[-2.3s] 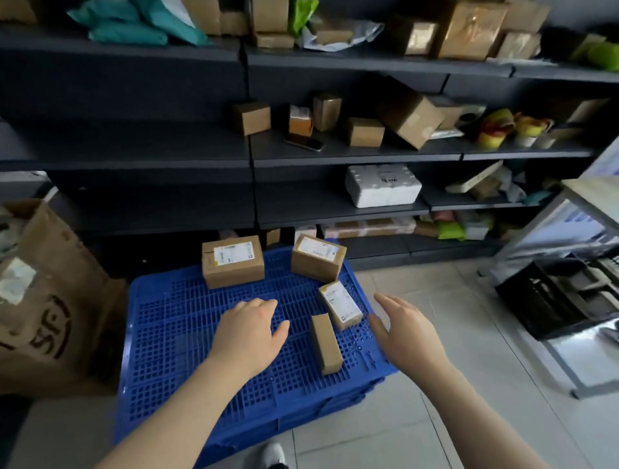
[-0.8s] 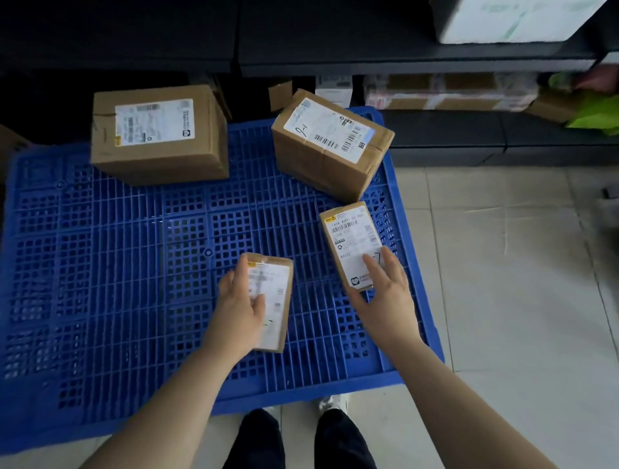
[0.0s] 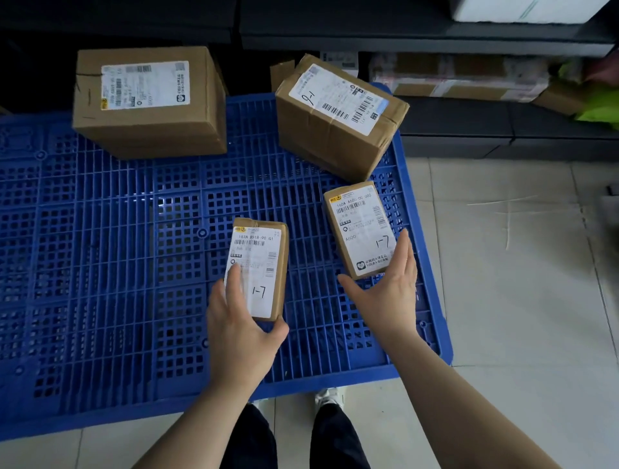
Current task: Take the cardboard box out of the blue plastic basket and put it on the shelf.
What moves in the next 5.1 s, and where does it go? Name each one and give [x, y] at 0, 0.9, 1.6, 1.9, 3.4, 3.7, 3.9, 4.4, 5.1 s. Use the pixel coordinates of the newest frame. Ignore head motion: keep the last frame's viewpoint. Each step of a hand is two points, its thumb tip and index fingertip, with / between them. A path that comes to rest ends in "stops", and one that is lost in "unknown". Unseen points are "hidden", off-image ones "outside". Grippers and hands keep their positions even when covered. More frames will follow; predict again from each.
right hand: [341, 273]/[405, 228] outside unknown

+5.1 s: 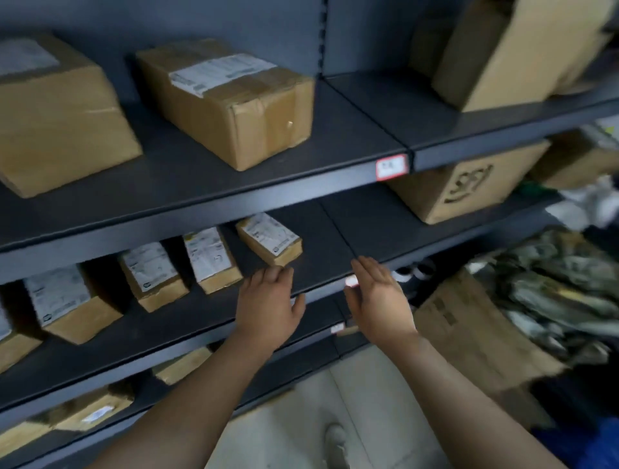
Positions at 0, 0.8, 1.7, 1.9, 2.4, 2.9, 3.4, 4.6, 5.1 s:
medium cardboard box with yellow-cornered label: outside outside outside outside outside outside outside outside [433, 363]
left hand: [301, 293]/[288, 270] outside outside outside outside outside outside outside [429, 401]/[404, 339]
right hand: [349, 293]/[356, 269] outside outside outside outside outside outside outside [461, 370]/[446, 339]

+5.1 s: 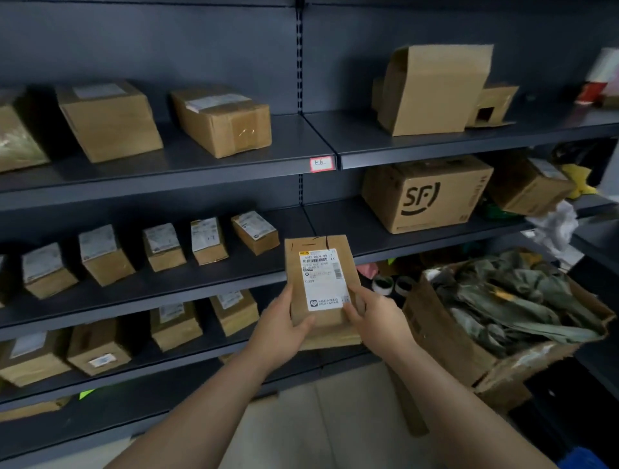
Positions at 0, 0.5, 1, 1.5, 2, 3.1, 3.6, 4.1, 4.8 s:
medium cardboard box with yellow-cornered label: [323, 288] [314, 234] [291, 227] [280, 222] stops
left hand: [317, 315]/[305, 270] [309, 250]/[296, 230] [290, 238]/[279, 223] [282, 234]/[266, 222] [303, 241]/[297, 231] unknown
right hand: [346, 299]/[343, 281] [332, 235]/[329, 228] [308, 222]/[304, 217] [299, 218]/[298, 214] [336, 245]/[338, 230] unknown

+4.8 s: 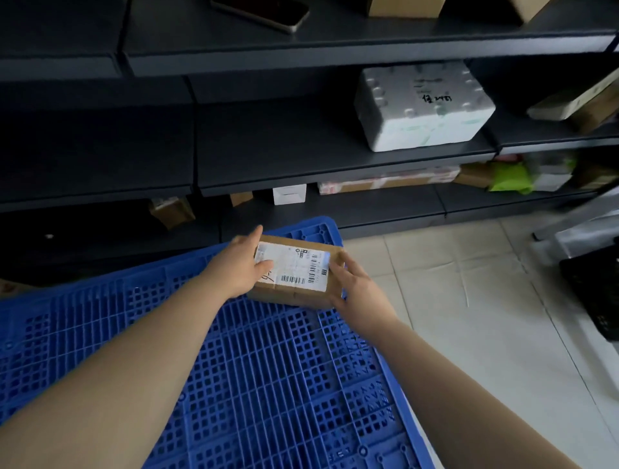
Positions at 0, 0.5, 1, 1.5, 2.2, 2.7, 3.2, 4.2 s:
cardboard box with blue-cornered label marked 1-6: [295, 272] [305, 289] [284, 313] hidden hidden hidden hidden hidden
left hand: [272, 259]/[258, 221] [289, 318]/[274, 297] [280, 360]/[253, 308] unknown
right hand: [335, 293]/[329, 261] [317, 302]/[322, 277] [301, 357]/[316, 288] unknown

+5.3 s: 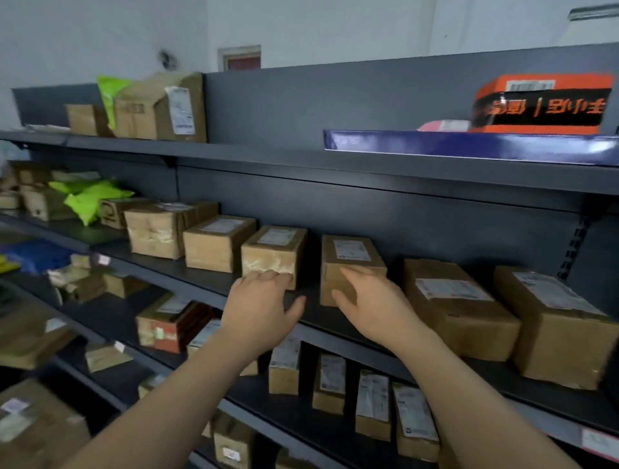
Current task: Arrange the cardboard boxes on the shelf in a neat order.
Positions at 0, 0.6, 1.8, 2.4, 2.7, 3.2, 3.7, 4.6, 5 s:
plain cardboard box with white label: [220, 242] [220, 242] [216, 241] [200, 237] [198, 235] stops
cardboard box with shiny taped end: [275, 253] [275, 253] [275, 253] [275, 253] [275, 253] [275, 253] [275, 253] [255, 251] [245, 248]
tall-sided cardboard box with white label: [350, 266] [350, 266] [350, 266] [350, 266] [350, 266] [350, 266] [350, 266] [322, 264] [300, 260]
left hand: [305, 292]/[294, 270] [145, 256]/[146, 244] [160, 225]/[165, 205] [154, 223]/[159, 205] [155, 223]/[159, 204] [154, 215]/[160, 202] [212, 220]/[223, 207] [241, 253]/[256, 234] [227, 250]/[243, 232]
right hand: [332, 285]/[337, 259] [177, 258]/[192, 237] [183, 240]/[201, 221] [169, 235]/[189, 217] [170, 235]/[187, 216] [171, 218]/[188, 203] [254, 239]/[272, 222] [297, 271]/[311, 245] [264, 258]/[280, 238]

